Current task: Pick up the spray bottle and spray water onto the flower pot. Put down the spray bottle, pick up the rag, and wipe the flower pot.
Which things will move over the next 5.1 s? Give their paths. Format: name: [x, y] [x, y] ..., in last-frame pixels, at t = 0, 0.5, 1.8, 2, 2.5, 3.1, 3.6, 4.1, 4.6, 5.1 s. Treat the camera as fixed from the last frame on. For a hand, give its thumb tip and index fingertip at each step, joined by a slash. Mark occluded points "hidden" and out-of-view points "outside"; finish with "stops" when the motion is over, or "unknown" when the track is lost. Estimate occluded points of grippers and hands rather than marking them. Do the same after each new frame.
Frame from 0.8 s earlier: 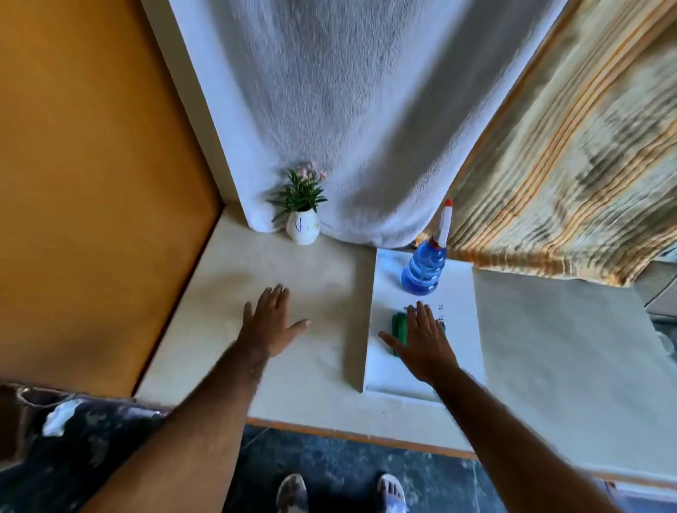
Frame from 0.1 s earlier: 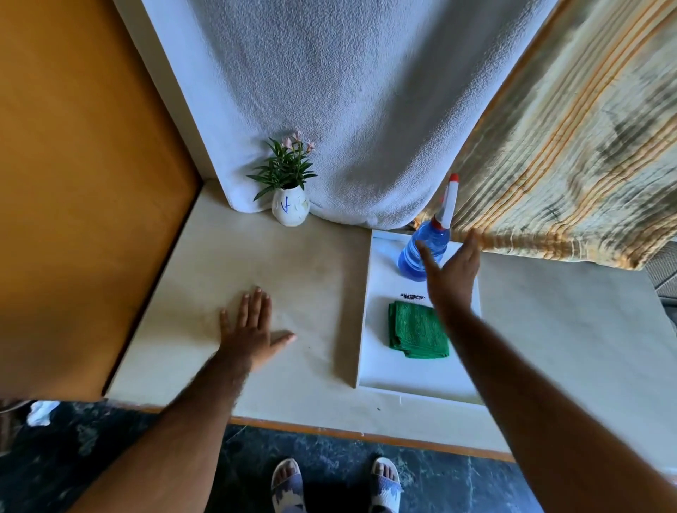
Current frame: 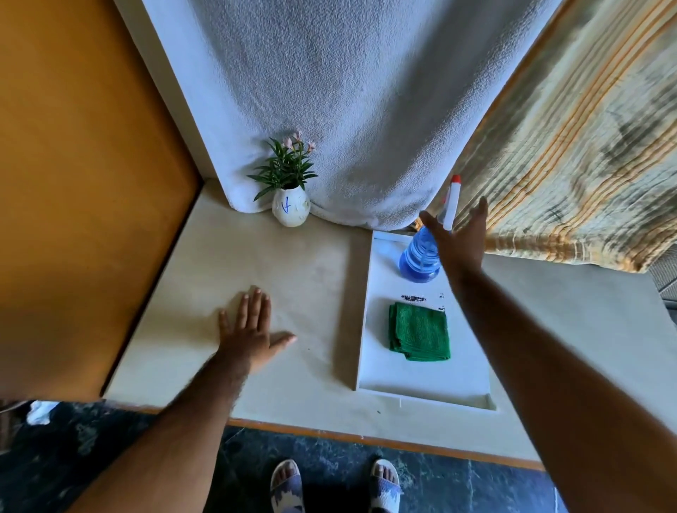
blue spray bottle: [426, 248] [421, 245] [319, 279] [318, 278] [317, 277] [318, 277] [374, 232] [420, 248] stops
left hand: [295, 331]/[263, 295] [294, 329]/[264, 293] [281, 347]/[260, 293] stops
right hand: [421, 216]/[477, 203] [423, 217]/[428, 199] [296, 238]/[304, 244] [294, 237]/[302, 243] [292, 236]/[298, 240] [298, 234]/[300, 238] [378, 177]/[383, 171] [423, 205]/[435, 206] [413, 280]/[446, 265] [426, 353]/[407, 315]

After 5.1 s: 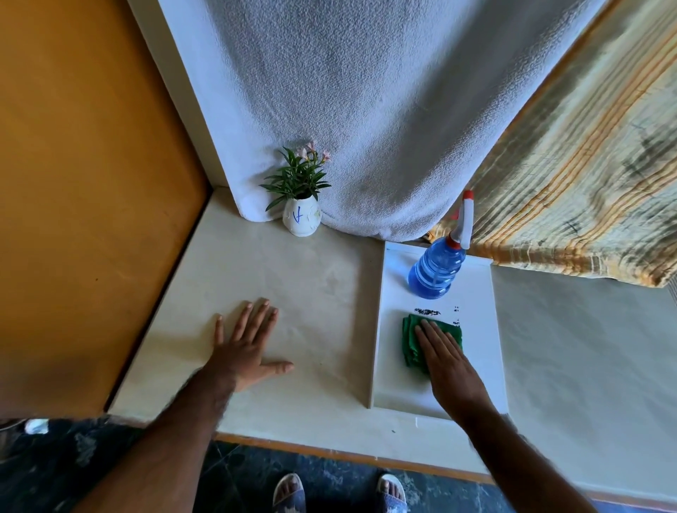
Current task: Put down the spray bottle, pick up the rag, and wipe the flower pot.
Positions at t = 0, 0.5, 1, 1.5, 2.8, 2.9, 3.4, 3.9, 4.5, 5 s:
folded green rag: [432, 344] [359, 288] [287, 230] [294, 249] [278, 235] [279, 226] [295, 233] [293, 240] [288, 230] [303, 247]
left hand: [291, 363]/[272, 306] [269, 347]/[245, 309] [269, 347]/[243, 306] stops
right hand: [441, 369]/[421, 330] [374, 299]/[355, 272] [297, 241]/[283, 229] [301, 258]/[290, 251] [301, 242]/[271, 240] [303, 237]/[272, 232] [315, 244]/[286, 237] [310, 248]/[287, 246] [314, 242]/[283, 235] [328, 257]/[299, 241]

